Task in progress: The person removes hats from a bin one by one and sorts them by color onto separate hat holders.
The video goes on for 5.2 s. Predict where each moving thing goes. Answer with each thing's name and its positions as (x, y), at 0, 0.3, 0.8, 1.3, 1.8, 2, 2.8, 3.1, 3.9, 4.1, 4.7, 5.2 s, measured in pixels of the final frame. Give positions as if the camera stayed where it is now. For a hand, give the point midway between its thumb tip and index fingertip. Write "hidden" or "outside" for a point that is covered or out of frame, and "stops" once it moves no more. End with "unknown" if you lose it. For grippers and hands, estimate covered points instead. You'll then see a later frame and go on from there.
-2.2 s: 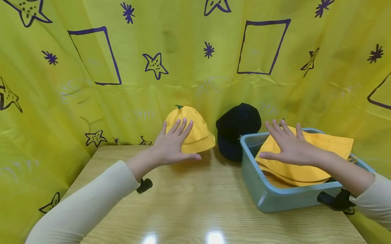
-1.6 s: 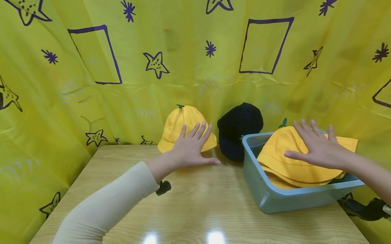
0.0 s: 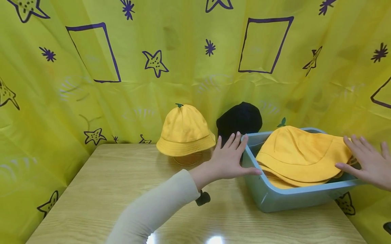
light blue plastic bin: (303, 177) (303, 177) (303, 177) (301, 176) (298, 178) (296, 179) (282, 181) (277, 182) (267, 181) (262, 183) (252, 183) (243, 185)
left hand: (257, 153) (268, 158) (286, 168) (290, 171) (284, 174) (281, 175) (267, 179) (260, 179) (247, 180) unknown
right hand: (343, 149) (348, 155) (349, 159) (350, 160) (346, 164) (343, 165) (331, 170) (326, 172) (311, 177) (306, 177) (295, 179) (284, 182)

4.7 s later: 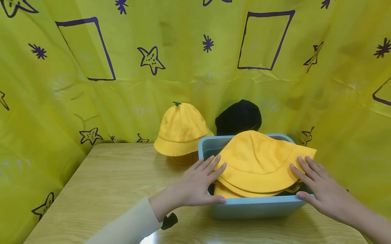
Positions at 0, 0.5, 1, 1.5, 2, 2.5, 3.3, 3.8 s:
light blue plastic bin: (252, 184) (243, 186) (235, 186) (227, 185) (220, 185) (217, 186) stops
left hand: (229, 182) (218, 183) (205, 183) unknown
right hand: (295, 179) (284, 183) (276, 186) (266, 188) (259, 188) (256, 189) unknown

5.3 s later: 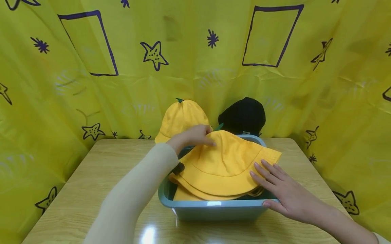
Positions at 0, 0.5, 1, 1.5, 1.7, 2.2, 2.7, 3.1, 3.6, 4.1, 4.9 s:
yellow bucket hat with green sprout: (225, 163) (225, 162) (224, 153) (220, 148) (218, 143) (211, 133) (205, 129) (209, 121) (217, 108) (217, 104) (209, 105)
left hand: (216, 142) (213, 142) (213, 132) (208, 123) (204, 116) (194, 109) (188, 107) (184, 102) (161, 117) (173, 111) (160, 99)

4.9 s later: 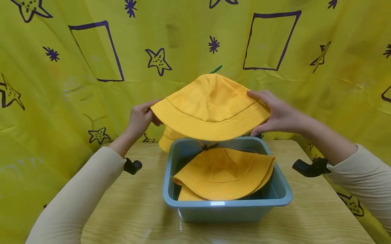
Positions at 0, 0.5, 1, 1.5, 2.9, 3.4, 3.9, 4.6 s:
yellow bucket hat with green sprout: (211, 108) (201, 96) (193, 74) (186, 67) (187, 119) stops
left hand: (164, 103) (158, 98) (154, 86) (157, 85) (166, 129) (167, 135) (167, 137) (180, 150)
right hand: (252, 113) (255, 100) (248, 76) (228, 80) (222, 129) (223, 132) (226, 132) (228, 136)

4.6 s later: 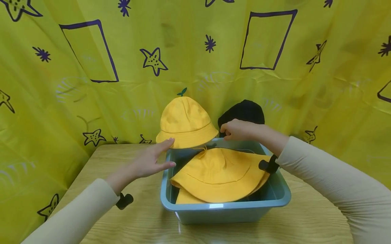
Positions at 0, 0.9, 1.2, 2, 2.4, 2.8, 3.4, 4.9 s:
yellow bucket hat with dark sprout: (221, 175) (222, 175) (223, 174) (228, 162) (232, 146) (228, 128) (217, 113) (201, 123)
left hand: (177, 152) (185, 177) (186, 182) (186, 182) (189, 176) (184, 150) (170, 127) (157, 117)
right hand: (225, 137) (254, 161) (258, 163) (265, 147) (270, 132) (269, 116) (263, 101) (259, 112)

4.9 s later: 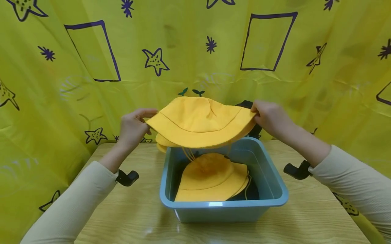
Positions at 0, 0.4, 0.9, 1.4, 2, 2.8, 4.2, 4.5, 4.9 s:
yellow bucket hat with dark sprout: (200, 123) (205, 103) (196, 79) (181, 63) (179, 84) (182, 111) (187, 121) stops
left hand: (158, 116) (160, 112) (156, 98) (157, 93) (159, 103) (160, 123) (163, 139) (167, 143) (178, 159)
right hand: (257, 112) (264, 100) (247, 86) (218, 81) (211, 94) (214, 119) (222, 128) stops

